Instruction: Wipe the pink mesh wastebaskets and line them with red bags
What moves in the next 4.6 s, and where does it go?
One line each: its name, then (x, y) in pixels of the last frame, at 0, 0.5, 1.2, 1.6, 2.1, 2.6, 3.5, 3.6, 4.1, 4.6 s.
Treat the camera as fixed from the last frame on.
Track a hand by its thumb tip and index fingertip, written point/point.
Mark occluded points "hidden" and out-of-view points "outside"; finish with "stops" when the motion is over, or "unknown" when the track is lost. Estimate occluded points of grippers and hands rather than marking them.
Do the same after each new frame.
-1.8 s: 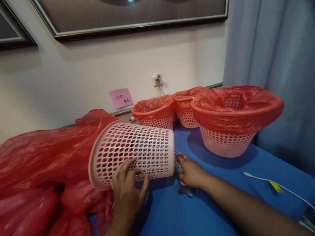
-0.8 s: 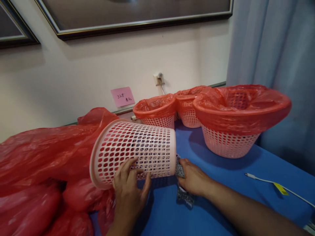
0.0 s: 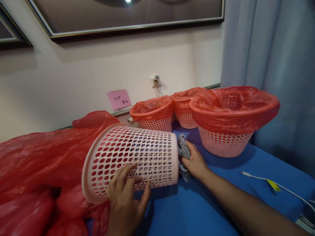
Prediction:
gray speckled cleaning cloth: (184, 155) (184, 165) (182, 149) (185, 151) (177, 152) (162, 164) (189, 188) (190, 194) (186, 149) (183, 152)
right hand: (182, 160)/(180, 142) (182, 164)/(175, 150) (182, 159)/(177, 140) (184, 157)/(182, 140) (186, 174)/(172, 157) (179, 186)/(159, 179) (188, 185)/(179, 180) (197, 194)/(182, 184) (184, 151)/(184, 140) (181, 157)/(179, 142)

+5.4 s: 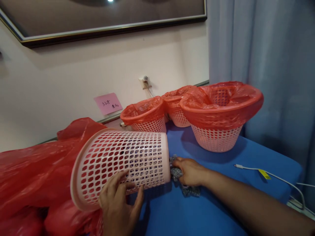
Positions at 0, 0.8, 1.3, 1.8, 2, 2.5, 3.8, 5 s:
gray speckled cleaning cloth: (179, 176) (183, 170) (179, 174) (179, 173) (179, 151) (178, 150) (176, 159) (177, 168)
left hand: (138, 184)/(135, 186) (139, 186)/(135, 189) (139, 185)/(134, 187) (139, 186)/(135, 188) (141, 186)/(137, 189) (141, 186)/(138, 189) (131, 146)/(128, 132) (138, 157)/(134, 148)
right hand: (182, 178)/(172, 170) (181, 170)/(176, 161) (178, 174)/(170, 166) (180, 172)/(171, 163) (178, 157)/(174, 142) (178, 159)/(173, 143) (176, 163)/(169, 147) (177, 168)/(169, 155)

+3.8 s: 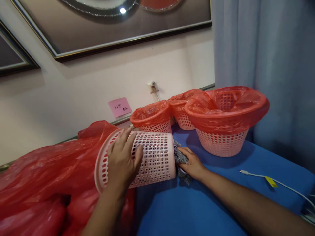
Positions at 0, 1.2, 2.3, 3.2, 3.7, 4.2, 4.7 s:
unlined pink mesh wastebasket: (137, 159) (131, 164) (132, 163) (134, 163) (150, 165) (152, 164) (160, 171)
gray speckled cleaning cloth: (181, 161) (181, 169) hidden (186, 166) (198, 165) (199, 163) (204, 160)
left hand: (140, 147)/(138, 133) (146, 157)/(142, 148) (145, 157)/(143, 149) (109, 166)/(93, 160) (122, 191)/(123, 185) (154, 208)/(160, 201) (173, 221)/(171, 197)
right hand: (180, 164)/(174, 149) (181, 170)/(174, 156) unknown

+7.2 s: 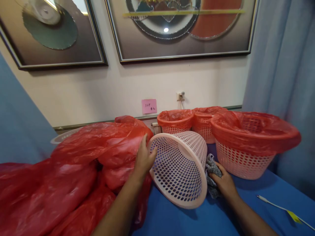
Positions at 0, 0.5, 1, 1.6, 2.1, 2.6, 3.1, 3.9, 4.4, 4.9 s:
unlined pink mesh wastebasket: (180, 165) (180, 175) (186, 171) (177, 171) (174, 166) (176, 164) (176, 163) hidden hidden (176, 159)
gray speckled cleaning cloth: (213, 174) (226, 162) (150, 162) (170, 144) (199, 145) (210, 171) (195, 192) (161, 181) (168, 197) (208, 167)
left hand: (155, 148)/(151, 137) (144, 167)/(148, 157) (152, 178)/(156, 172) (150, 178)/(155, 170) (150, 176)/(153, 170) (155, 173)/(154, 168) (159, 173)/(153, 166) unknown
right hand: (210, 172)/(211, 162) (224, 168)/(232, 160) (157, 182)/(144, 170) (176, 165)/(164, 148) (198, 152)/(197, 137) (210, 176)/(209, 160) (203, 211)/(189, 192) (172, 201)/(156, 191) (175, 220)/(170, 217) (210, 181)/(206, 187)

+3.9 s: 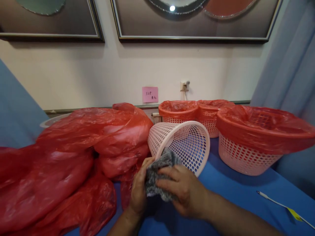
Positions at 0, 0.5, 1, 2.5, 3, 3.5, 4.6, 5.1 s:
gray speckled cleaning cloth: (161, 174) (167, 189) (208, 161) (182, 177) (184, 178) (193, 155) (181, 174) (181, 181)
right hand: (172, 195)/(156, 184) (173, 212)/(168, 210) (210, 175)/(205, 180) (183, 177)/(176, 166) (184, 180)/(175, 167) (201, 167)/(190, 161) (191, 181)/(179, 171) (187, 191)/(173, 181)

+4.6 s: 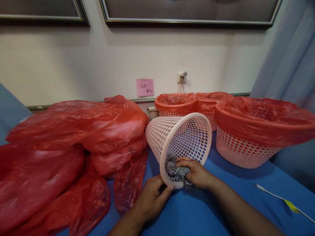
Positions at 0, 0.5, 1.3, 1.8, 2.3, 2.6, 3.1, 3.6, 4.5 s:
unlined pink mesh wastebasket: (178, 147) (178, 149) (182, 150) (181, 150) (181, 153) (180, 153) (182, 149) (181, 152) (182, 150)
gray speckled cleaning cloth: (177, 170) (177, 177) (183, 162) (176, 171) (173, 182) (190, 160) (178, 168) (193, 148) (181, 166)
left hand: (175, 185)/(181, 183) (160, 175)/(161, 182) (174, 185)/(176, 185) (167, 180)/(169, 188) (155, 176)/(155, 189) (153, 175)/(151, 190) (181, 194)/(187, 193) (163, 179)/(160, 194) (175, 193)/(177, 190)
right hand: (188, 176)/(174, 167) (183, 186)/(169, 177) (182, 175)/(181, 160) (184, 180)/(170, 173) (180, 189)/(167, 180) (198, 171)/(188, 169) (186, 178)/(175, 169) (201, 164)/(189, 160) (190, 179)/(178, 172)

